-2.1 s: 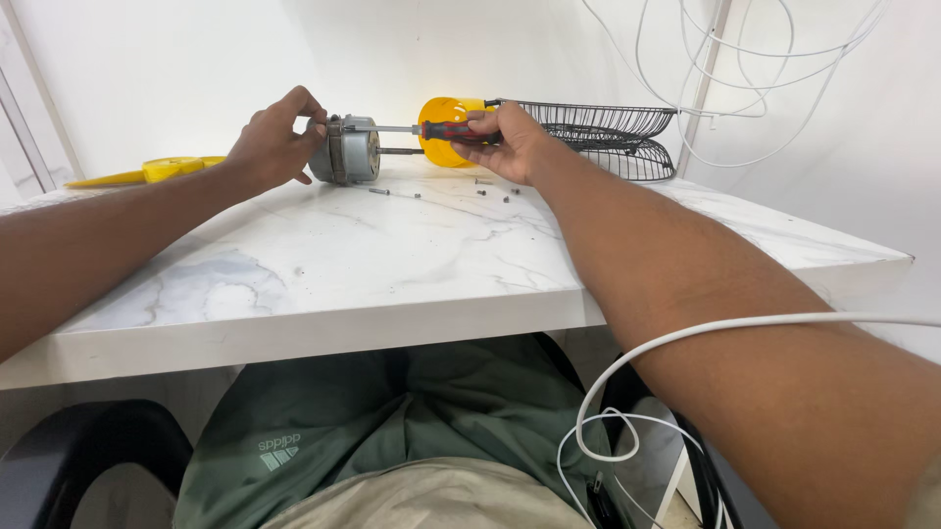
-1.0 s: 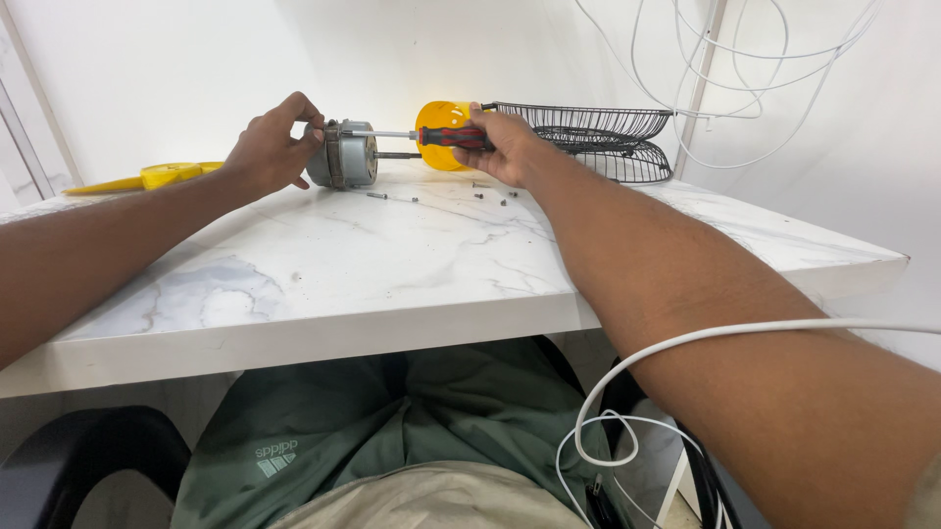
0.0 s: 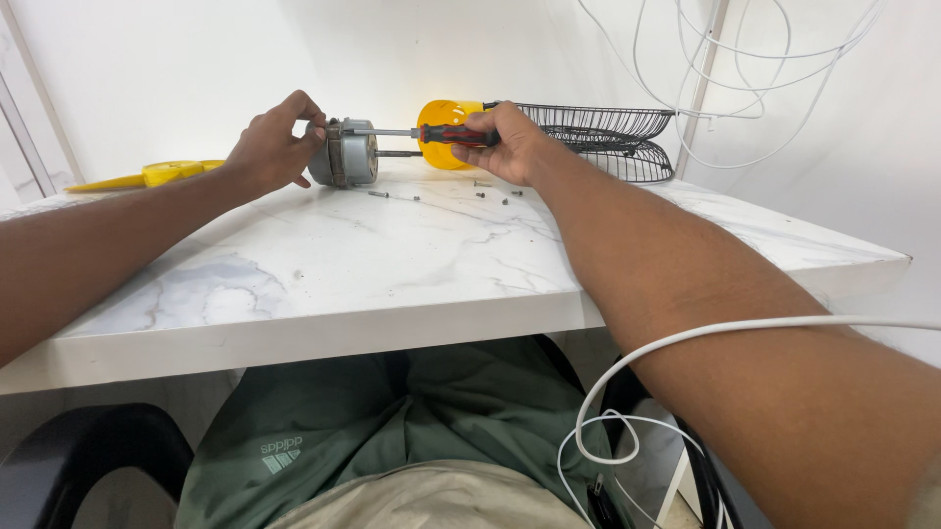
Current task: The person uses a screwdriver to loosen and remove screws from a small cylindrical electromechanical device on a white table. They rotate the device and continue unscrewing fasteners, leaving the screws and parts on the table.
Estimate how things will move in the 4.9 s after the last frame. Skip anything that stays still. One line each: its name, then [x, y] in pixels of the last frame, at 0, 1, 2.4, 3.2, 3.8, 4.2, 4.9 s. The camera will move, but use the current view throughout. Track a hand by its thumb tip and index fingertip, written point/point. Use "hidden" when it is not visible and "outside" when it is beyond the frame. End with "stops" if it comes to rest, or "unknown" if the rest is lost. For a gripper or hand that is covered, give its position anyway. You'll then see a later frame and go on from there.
right hand: [471, 114]/[467, 123] [465, 106]/[470, 134] [471, 113]/[475, 139] [475, 108]/[479, 144] [474, 122]/[470, 132] [471, 125]/[470, 132] [467, 114]/[473, 146]

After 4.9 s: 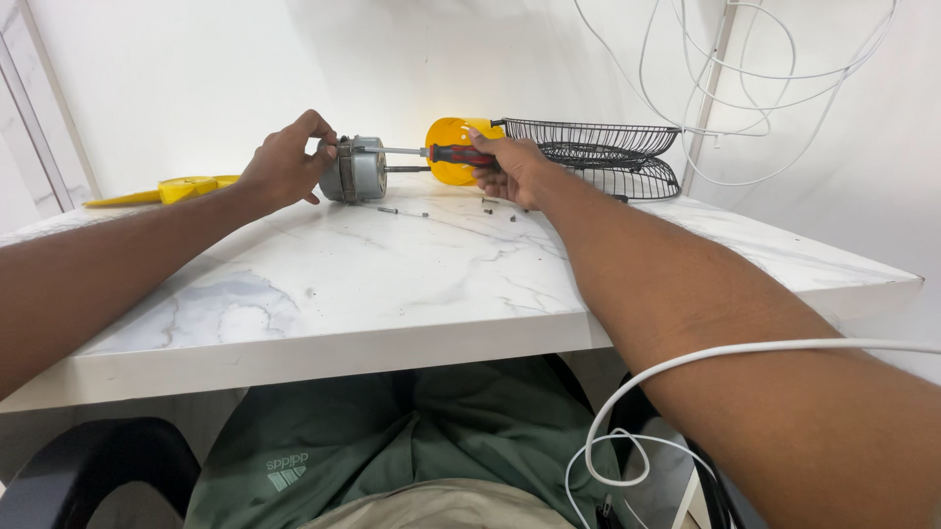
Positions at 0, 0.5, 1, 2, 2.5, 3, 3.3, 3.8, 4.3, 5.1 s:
right hand: [471, 132]/[477, 162] [471, 121]/[475, 160] [471, 120]/[476, 153] [474, 114]/[473, 136] [477, 111]/[475, 124] [482, 121]/[474, 143] [477, 113]/[474, 135] [473, 124]/[470, 134] [481, 131]/[470, 153] [474, 115]/[475, 128]

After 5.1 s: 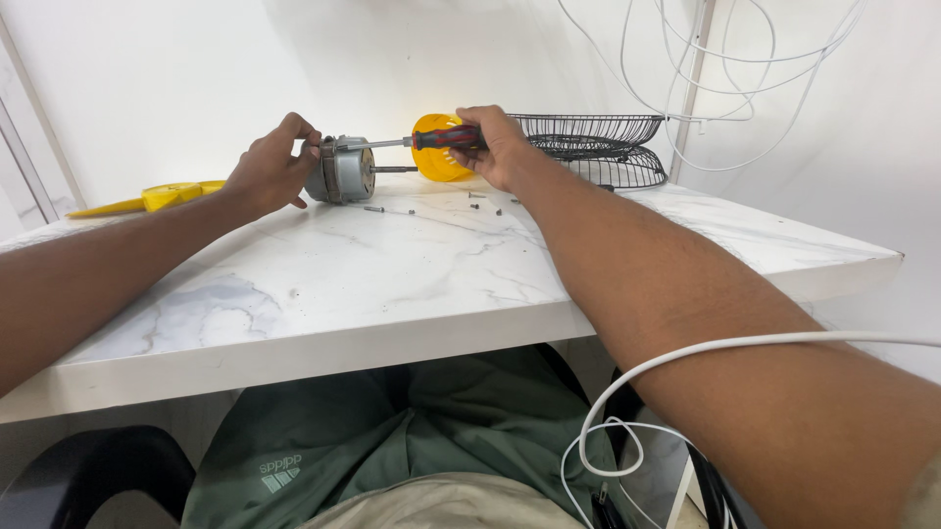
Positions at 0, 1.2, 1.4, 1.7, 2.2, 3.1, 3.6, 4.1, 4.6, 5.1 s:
right hand: [461, 111]/[462, 124] [477, 103]/[471, 111] [467, 122]/[463, 142] [464, 119]/[462, 127] [466, 132]/[456, 139] [458, 124]/[458, 135] [457, 119]/[461, 146] [465, 109]/[459, 129] [462, 128]/[456, 128] [456, 123]/[454, 132]

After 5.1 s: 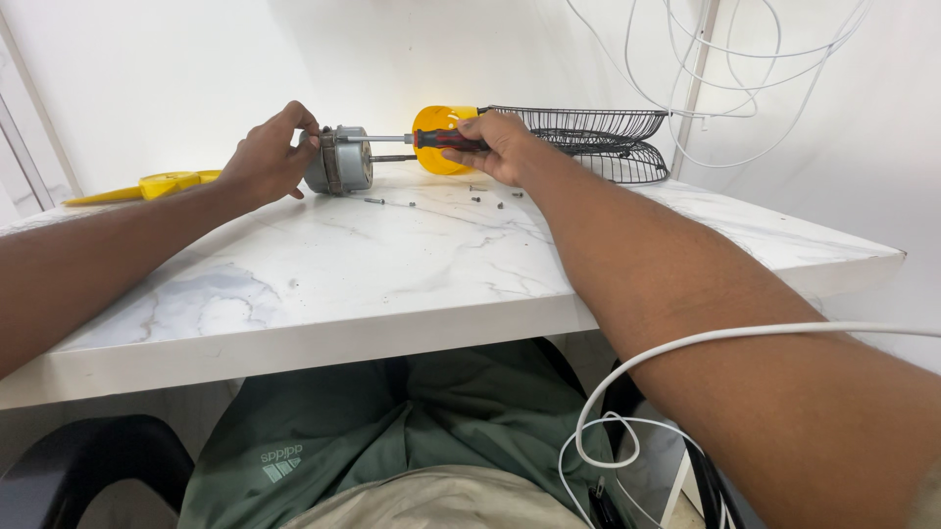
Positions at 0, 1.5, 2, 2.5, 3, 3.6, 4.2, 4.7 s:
screwdriver with red and black handle: [425, 138] [425, 134] [425, 133] [425, 134] [426, 137] [430, 144] [427, 116] [432, 139]
right hand: [460, 116]/[457, 125] [460, 105]/[456, 124] [465, 120]/[460, 120] [458, 110]/[457, 127] [454, 110]/[460, 141] [472, 120]/[471, 150] [469, 84]/[465, 107] [477, 113]/[469, 151]

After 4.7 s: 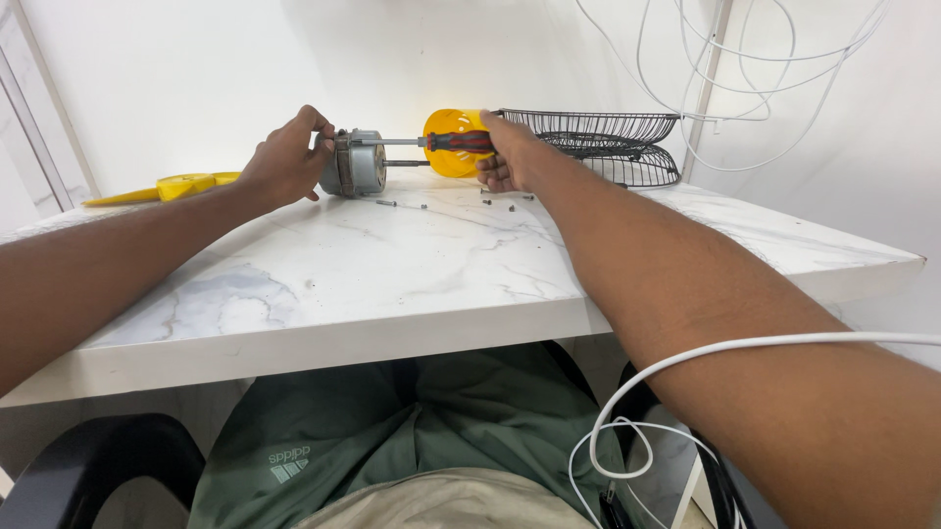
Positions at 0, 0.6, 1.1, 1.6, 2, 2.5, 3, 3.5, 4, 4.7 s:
right hand: [484, 115]/[475, 153] [480, 95]/[475, 117] [484, 105]/[478, 130] [480, 116]/[476, 144] [483, 129]/[482, 157] [482, 116]/[481, 141] [477, 112]/[476, 126] [479, 97]/[476, 119] [479, 116]/[472, 133] [478, 104]/[473, 125]

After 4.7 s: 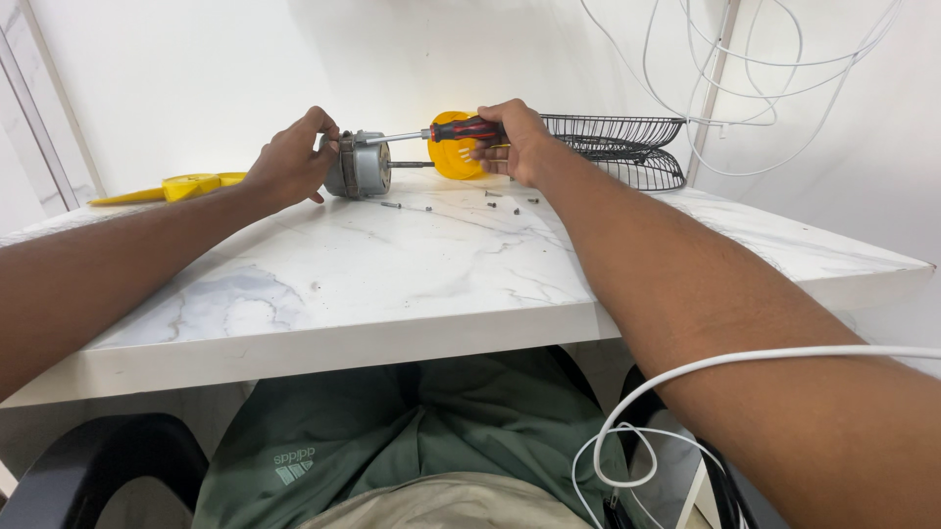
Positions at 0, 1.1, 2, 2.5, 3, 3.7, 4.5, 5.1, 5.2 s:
right hand: [483, 108]/[478, 129] [485, 121]/[481, 146] [480, 120]/[481, 146] [477, 109]/[478, 126] [479, 89]/[474, 115] [482, 118]/[474, 131] [480, 124]/[479, 134] [482, 136]/[477, 154] [479, 130]/[474, 143]

